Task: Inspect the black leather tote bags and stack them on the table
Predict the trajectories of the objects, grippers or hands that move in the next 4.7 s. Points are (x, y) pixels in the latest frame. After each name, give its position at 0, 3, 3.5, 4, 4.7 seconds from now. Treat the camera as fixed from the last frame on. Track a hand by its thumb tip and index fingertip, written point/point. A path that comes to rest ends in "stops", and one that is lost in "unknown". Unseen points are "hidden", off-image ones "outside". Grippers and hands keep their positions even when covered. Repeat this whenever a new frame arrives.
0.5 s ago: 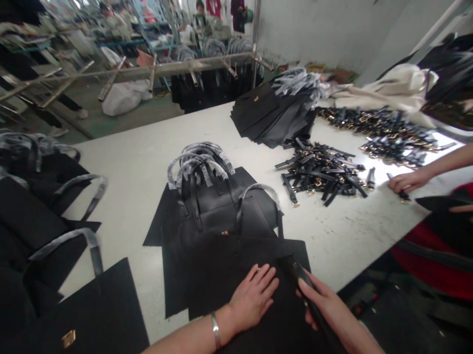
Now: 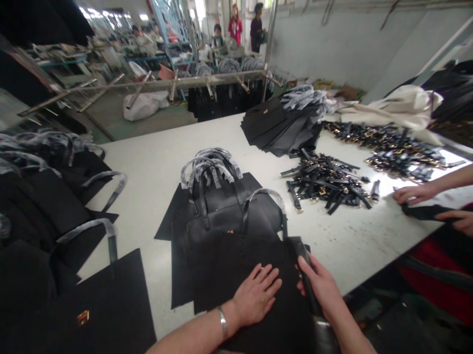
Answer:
black handheld trimmer with hose: (306, 273) hidden (333, 258) (345, 301) outside
black leather tote bag with gold clasp: (253, 290) hidden hidden (268, 231) (263, 280)

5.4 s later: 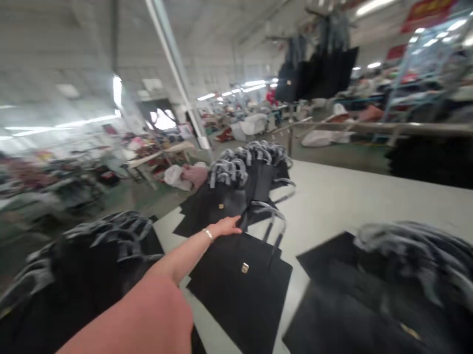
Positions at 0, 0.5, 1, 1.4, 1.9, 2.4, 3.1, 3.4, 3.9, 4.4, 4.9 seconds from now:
black leather tote bag with gold clasp: (392, 329) (392, 329) outside outside outside outside outside outside outside outside outside
left hand: (239, 228)/(238, 221) (260, 238)/(261, 232) outside outside outside outside outside outside outside outside outside

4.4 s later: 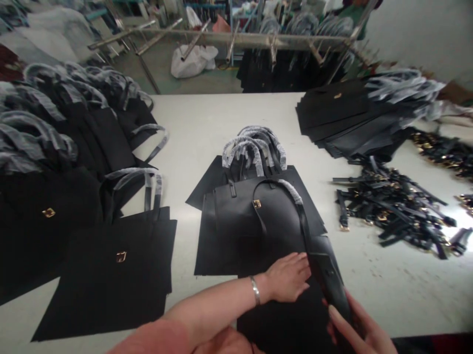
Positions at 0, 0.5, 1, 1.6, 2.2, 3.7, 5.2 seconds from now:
black handheld trimmer with hose: (331, 283) (267, 266) (268, 271) (246, 267) (266, 259) (309, 292) (357, 342)
black leather tote bag with gold clasp: (294, 293) (295, 294) (291, 296) (289, 289) (284, 290) (287, 296) (284, 297)
left hand: (309, 287)/(311, 271) (264, 298)/(269, 285) (259, 299)/(265, 291) (258, 298)/(259, 297) (254, 292)/(262, 287) (245, 252)/(239, 254) (281, 296)/(291, 279)
right hand: (325, 305)/(327, 285) (264, 273)/(270, 255) (264, 280)/(272, 261) (242, 273)/(248, 252) (257, 269)/(270, 247) (299, 302)/(312, 280) outside/(356, 334)

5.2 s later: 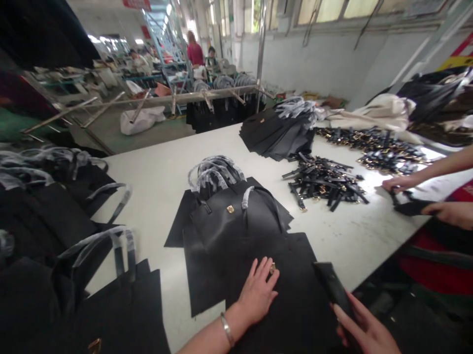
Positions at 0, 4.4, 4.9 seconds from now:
black handheld trimmer with hose: (336, 293) (322, 285) (325, 283)
black leather tote bag with gold clasp: (277, 290) (190, 243) (190, 243)
left hand: (277, 292)/(279, 271) (284, 246)/(282, 248) (289, 250)/(291, 250)
right hand: (335, 303)/(338, 289) (327, 296)/(326, 285) unknown

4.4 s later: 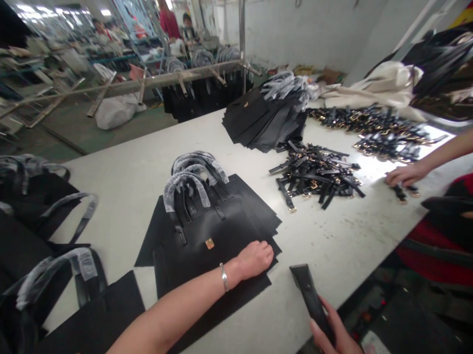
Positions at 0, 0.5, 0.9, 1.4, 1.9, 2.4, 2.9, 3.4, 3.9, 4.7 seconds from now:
black handheld trimmer with hose: (311, 300) (314, 299) (316, 298) (312, 299) (309, 295) (291, 288) (297, 271) (295, 270) (291, 234) (280, 255)
black leather tote bag with gold clasp: (214, 261) (214, 261) (214, 261) (214, 261) (214, 261) (214, 263) (211, 265) (212, 264) (211, 262) (221, 306)
left hand: (269, 257)/(267, 258) (275, 261)/(277, 259) (273, 250)/(273, 249) (277, 260)/(271, 260) (276, 254)/(275, 255) (260, 254)/(263, 246) (257, 255)/(264, 245) (258, 258)/(267, 245) (260, 258)/(267, 245) (277, 293)/(279, 273)

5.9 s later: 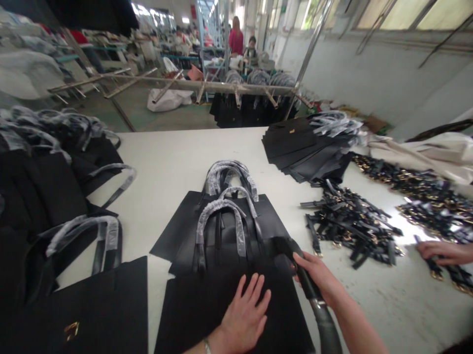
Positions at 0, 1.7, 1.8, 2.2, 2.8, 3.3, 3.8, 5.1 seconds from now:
black handheld trimmer with hose: (298, 261) hidden (280, 271) (284, 319) (304, 300) (293, 327) (237, 307) (225, 325)
black leather tote bag with gold clasp: (233, 320) hidden (225, 309) (240, 349) (243, 346) (263, 339) (267, 337) (256, 320)

